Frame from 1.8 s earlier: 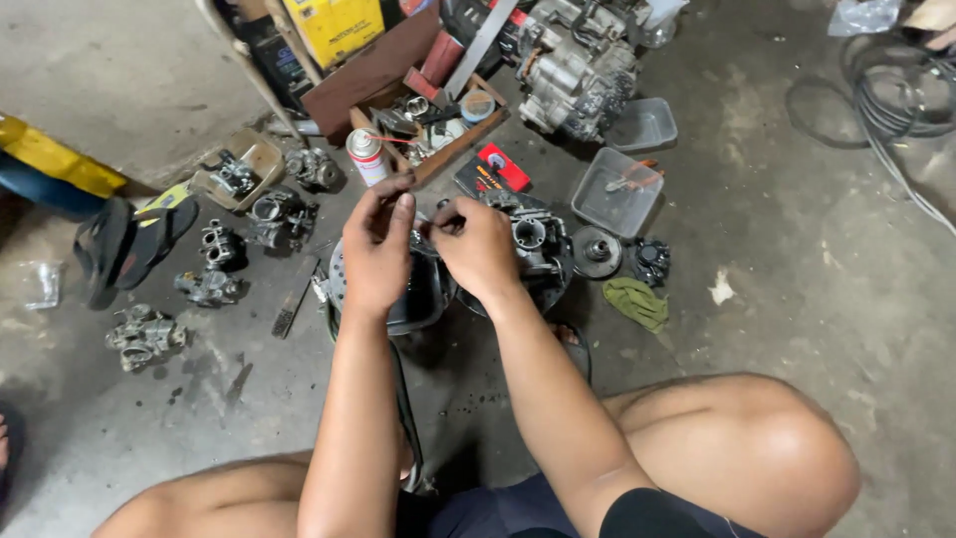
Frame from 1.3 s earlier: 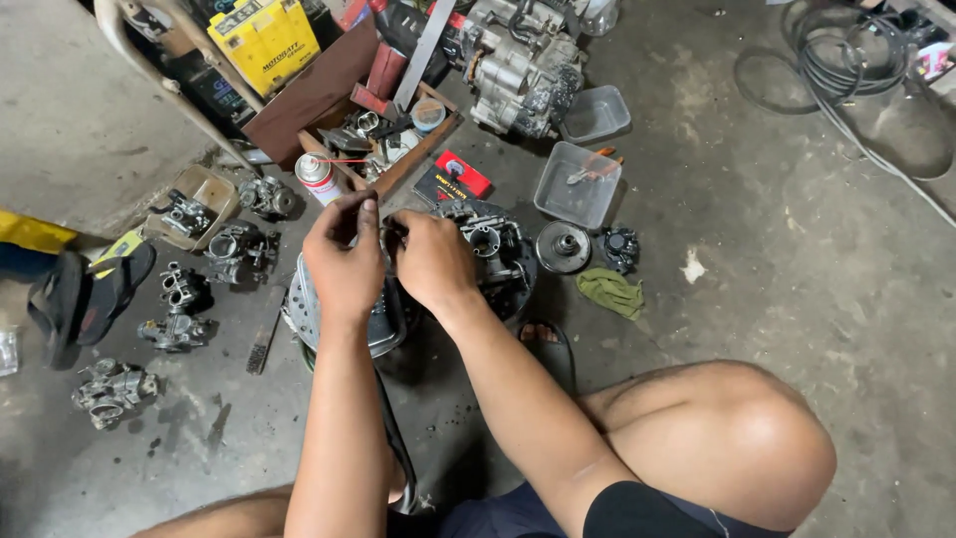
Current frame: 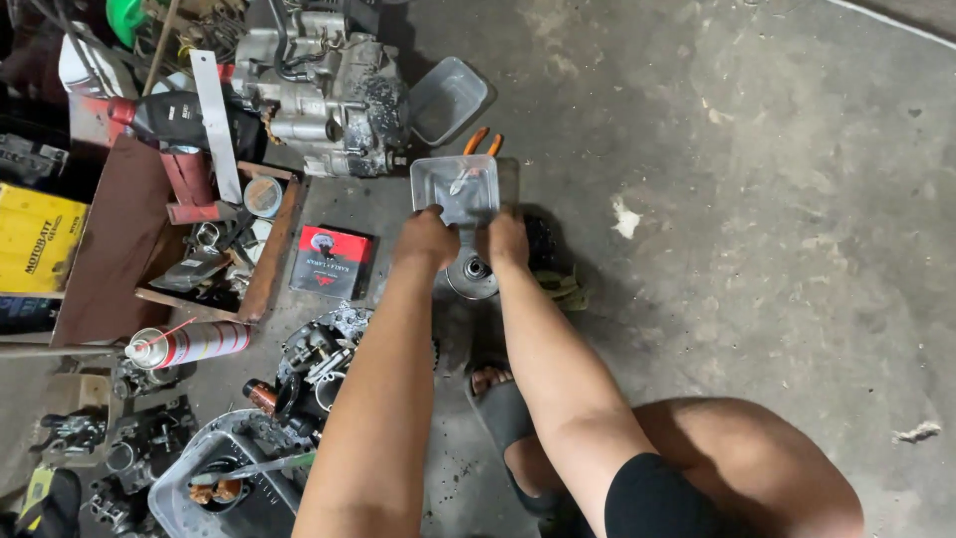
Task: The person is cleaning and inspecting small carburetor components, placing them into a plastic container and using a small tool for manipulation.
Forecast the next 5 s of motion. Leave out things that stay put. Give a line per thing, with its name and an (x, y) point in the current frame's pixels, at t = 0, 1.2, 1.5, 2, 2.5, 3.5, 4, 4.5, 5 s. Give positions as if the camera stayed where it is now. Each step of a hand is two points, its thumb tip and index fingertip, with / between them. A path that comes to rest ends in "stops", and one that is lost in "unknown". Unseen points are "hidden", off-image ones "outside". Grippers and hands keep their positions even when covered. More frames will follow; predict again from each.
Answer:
clear square plastic container: (454, 190) (412, 198) (342, 260) (328, 285) (317, 309) (323, 335) (309, 348) (328, 378) (357, 374)
silver carburetor body: (321, 377) (321, 377) (321, 377) (321, 367) (180, 389) (58, 452) (271, 387) (353, 391) (378, 399)
left hand: (453, 229)/(439, 215) (288, 286)/(295, 257) (316, 457)/(249, 345) (349, 421)/(301, 358) (180, 452)/(73, 390) (77, 504)/outside (309, 430)/(216, 343) (372, 421)/(319, 340) (406, 418)/(358, 343)
right hand: (501, 212)/(495, 221) (483, 219)/(488, 206) (435, 271)/(435, 251) (420, 297)/(421, 272) (414, 335)/(412, 310) (411, 362)/(404, 331) (383, 391)/(379, 344) (416, 396)/(392, 349) (447, 381)/(424, 336)

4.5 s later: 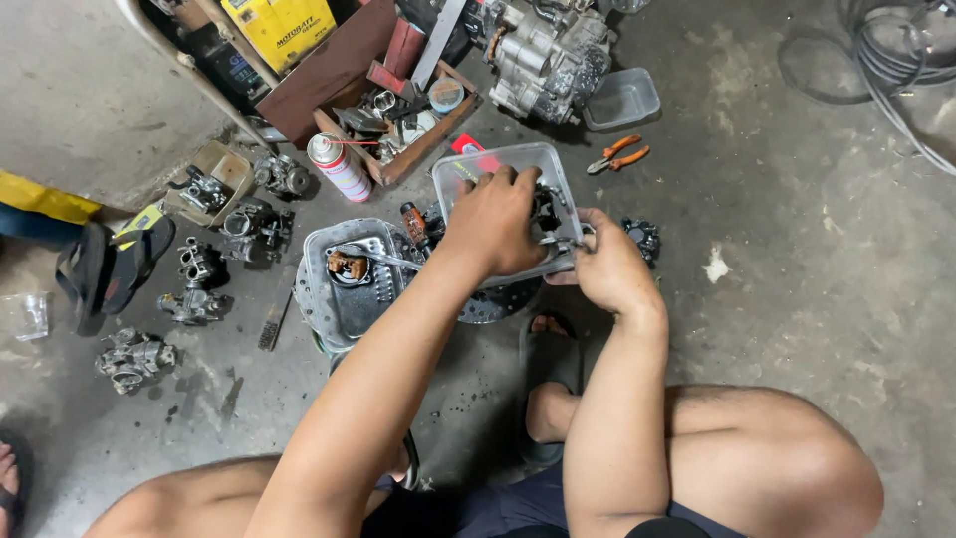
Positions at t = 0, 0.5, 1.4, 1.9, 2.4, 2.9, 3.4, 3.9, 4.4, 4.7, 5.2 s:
clear square plastic container: (508, 209) (521, 223) (519, 243) (522, 249) (511, 247) (511, 249) (516, 247) (513, 243) (516, 241) stops
silver carburetor body: (544, 217) (562, 230) (550, 256) (515, 245) stops
small silver carburetor bowl: (457, 199) (457, 199) (457, 199) (459, 191) (461, 183) (459, 181) (469, 164) (492, 201) (518, 199) (510, 210) (510, 210)
left hand: (533, 251)/(529, 173) (556, 264)/(549, 194) (543, 289)/(545, 219) (543, 216)/(539, 184) (451, 193)/(457, 186) (448, 198)/(461, 180) (463, 183)/(477, 155) (483, 221)/(495, 192) (509, 207)/(517, 188) (470, 174)/(479, 161) (439, 226)/(439, 215)
right hand: (575, 252)/(568, 214) (596, 259)/(589, 222) (583, 276)/(579, 242) (561, 273)/(573, 253) (564, 266)/(578, 247) (483, 208)/(529, 173) (523, 191)/(528, 186) (519, 182)/(520, 174) (544, 181)/(536, 176) stops

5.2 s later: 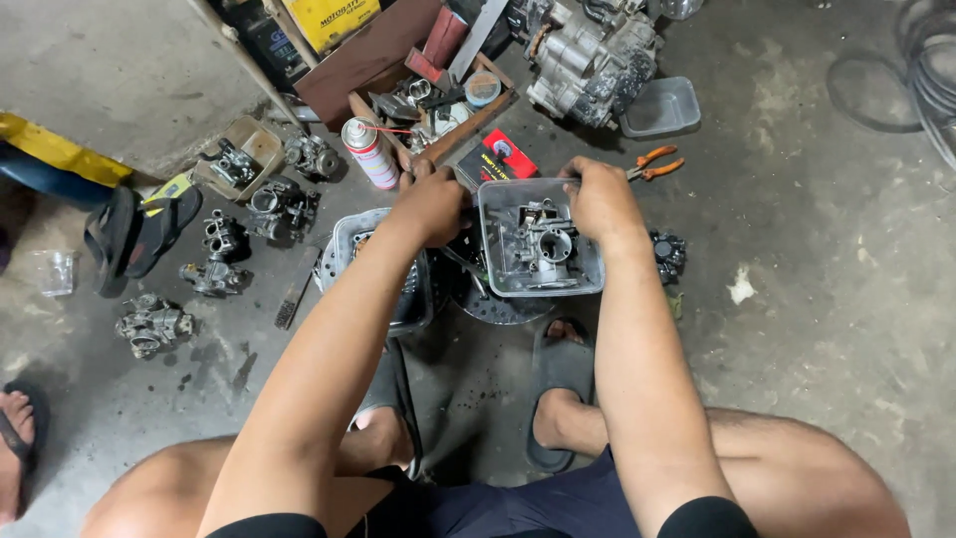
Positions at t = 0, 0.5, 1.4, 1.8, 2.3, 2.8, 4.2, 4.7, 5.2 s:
clear square plastic container: (539, 238) (540, 241) (539, 236) (544, 234) (545, 234) (537, 240) (529, 241) (528, 236) (512, 240)
toothbrush with green grip: (463, 263) (463, 263) (463, 263) (463, 263) (463, 263) (450, 282) (440, 264) (401, 245) (382, 263)
black cylindrical carburetor part: (460, 218) (446, 203) (500, 236) (500, 236) (500, 236) (500, 236) (500, 236) (500, 236) hidden
left hand: (464, 221)/(464, 210) (423, 184)/(433, 176) (449, 206)/(449, 203) (462, 242)/(460, 249) (456, 231)/(460, 249) (448, 238)/(455, 247) (446, 236)/(445, 235) (415, 214)/(431, 204) (425, 217)/(440, 214)
right hand: (570, 188)/(565, 178) (576, 184)/(564, 179) (574, 182)/(560, 175) (577, 178)/(561, 173) (577, 180)/(564, 174) (565, 179)/(554, 175) (566, 187)/(568, 165) (571, 192)/(565, 177) (468, 216)/(464, 212)

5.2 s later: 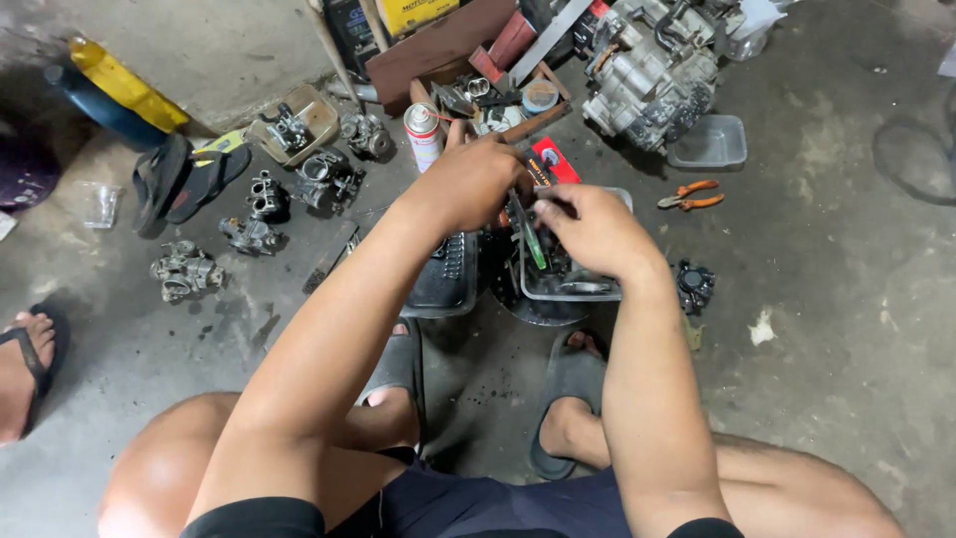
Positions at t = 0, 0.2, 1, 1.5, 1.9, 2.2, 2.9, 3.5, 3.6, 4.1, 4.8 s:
toothbrush with green grip: (526, 229) (513, 235) (506, 230) (506, 218) (472, 231) (468, 221) (471, 223) (474, 231) (468, 229) (491, 231) (478, 237)
left hand: (499, 202)/(515, 201) (495, 208)/(507, 201) (433, 242)/(429, 212) (429, 214)/(435, 217) (428, 215)/(434, 213) (429, 221)/(439, 216) (427, 220)/(431, 203) (427, 216)/(432, 200) (428, 214)/(433, 203) (431, 219)/(434, 208) (423, 214)/(428, 205)
right hand: (547, 207)/(538, 203) (525, 232)/(519, 217) (521, 255)/(520, 243) (546, 245)/(537, 237) (516, 240)/(519, 242) (516, 234)/(518, 233) (522, 242)/(525, 241) (522, 248)/(527, 244) (518, 246)/(520, 243) (538, 252)/(536, 254) (525, 250)/(523, 248)

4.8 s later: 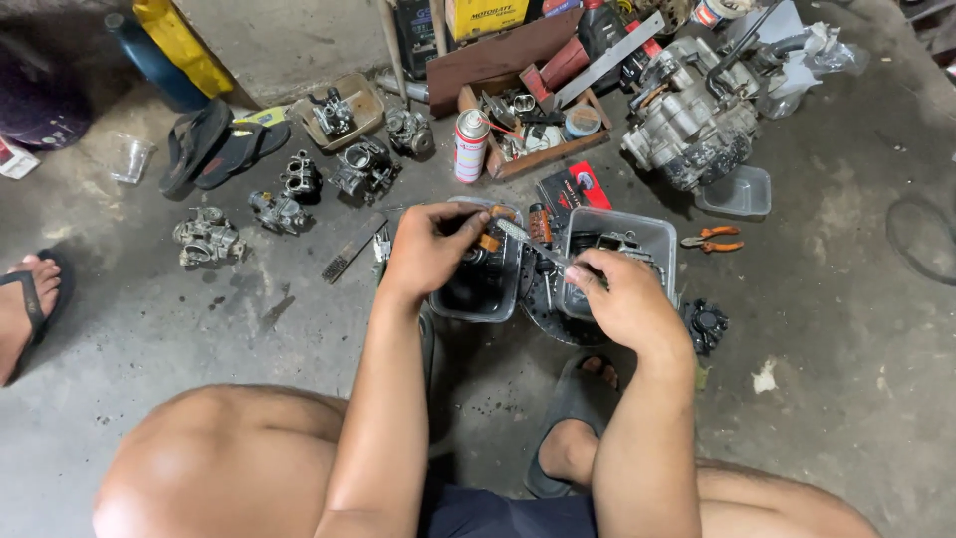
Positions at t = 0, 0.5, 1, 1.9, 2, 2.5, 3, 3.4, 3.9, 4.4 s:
left hand: (483, 221)/(487, 214) (473, 217)/(477, 218) (476, 212)/(478, 212) (483, 212)/(484, 201) (489, 213)/(492, 202) (475, 210)/(479, 197) (478, 207)/(485, 196) (486, 217)/(494, 197) (489, 208)/(505, 213) (481, 211)/(501, 218)
right hand: (575, 270)/(569, 268) (570, 276)/(564, 275) (568, 275)/(560, 278) (574, 275)/(568, 280) (564, 273)/(560, 281) (579, 285)/(573, 298) (581, 271)/(570, 295) (569, 280)/(558, 290) (592, 270)/(584, 267) (594, 278)/(586, 277)

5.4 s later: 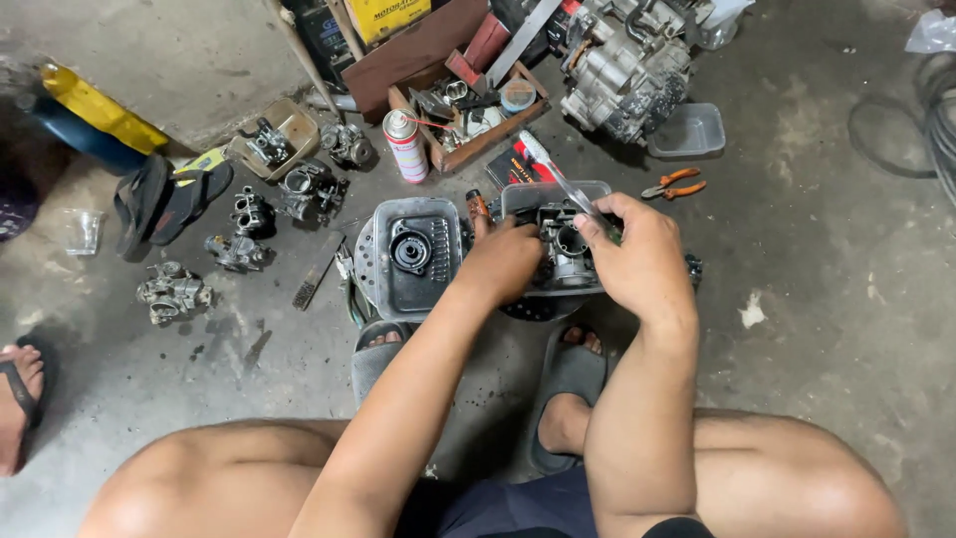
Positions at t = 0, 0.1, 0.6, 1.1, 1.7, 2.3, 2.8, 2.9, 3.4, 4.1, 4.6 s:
toothbrush with green grip: (568, 187) (566, 187) (522, 208) (471, 233) (494, 226) (457, 257) (475, 246) (482, 244) (461, 222) (455, 221) (467, 255)
round black rubber diaphragm: (412, 250) (412, 250) (416, 239) (418, 251) (416, 246) (423, 238) (410, 232) (409, 229) (426, 220) (423, 203) (429, 220)
left hand: (521, 262)/(532, 261) (523, 266)/(536, 262) (419, 239)/(419, 230) (404, 248)/(404, 253) (391, 231)/(398, 227) (397, 226)/(406, 218) (387, 222)/(394, 210) (385, 220)/(394, 208) (405, 201)/(420, 190) (435, 211)/(412, 169) (409, 232)/(417, 179)
right hand: (587, 223)/(593, 214) (586, 226)/(591, 214) (543, 241)/(548, 231) (487, 265)/(502, 255) (519, 247)/(519, 239) (485, 262)/(480, 255) (505, 261)/(500, 257) (511, 261)/(507, 257) (491, 250)/(484, 248) (473, 248)/(454, 248) (477, 265)/(465, 280)

